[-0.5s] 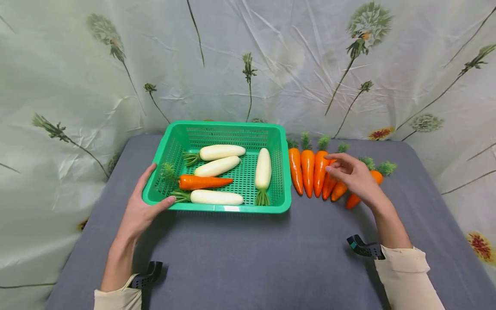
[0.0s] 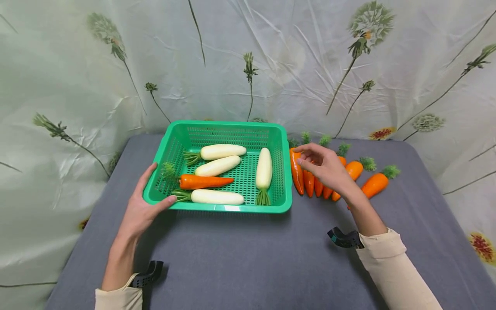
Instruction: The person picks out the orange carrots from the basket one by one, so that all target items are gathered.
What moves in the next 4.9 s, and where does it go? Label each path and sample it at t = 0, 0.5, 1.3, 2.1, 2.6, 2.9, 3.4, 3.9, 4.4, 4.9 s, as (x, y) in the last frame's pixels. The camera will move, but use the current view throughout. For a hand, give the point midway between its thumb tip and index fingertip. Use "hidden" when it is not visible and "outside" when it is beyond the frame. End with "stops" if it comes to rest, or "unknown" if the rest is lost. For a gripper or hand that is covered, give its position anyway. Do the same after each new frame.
orange carrot with green top: (203, 182) (203, 182) (203, 182) (203, 182) (205, 179) (212, 172) (233, 157) (260, 148) (294, 142) (323, 149)
right hand: (294, 157) (264, 158) (223, 174) (215, 182) (216, 187) (223, 185) (236, 168) (256, 150) (287, 145) (317, 149)

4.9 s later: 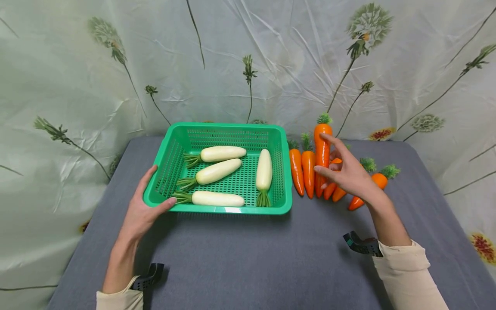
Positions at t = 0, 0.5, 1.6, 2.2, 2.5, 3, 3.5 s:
orange carrot with green top: (322, 150) (348, 160) (380, 195) (373, 193) (376, 195) (374, 192) (371, 192)
right hand: (317, 150) (342, 163) (376, 191) (370, 192) (371, 193) (369, 192) (374, 183)

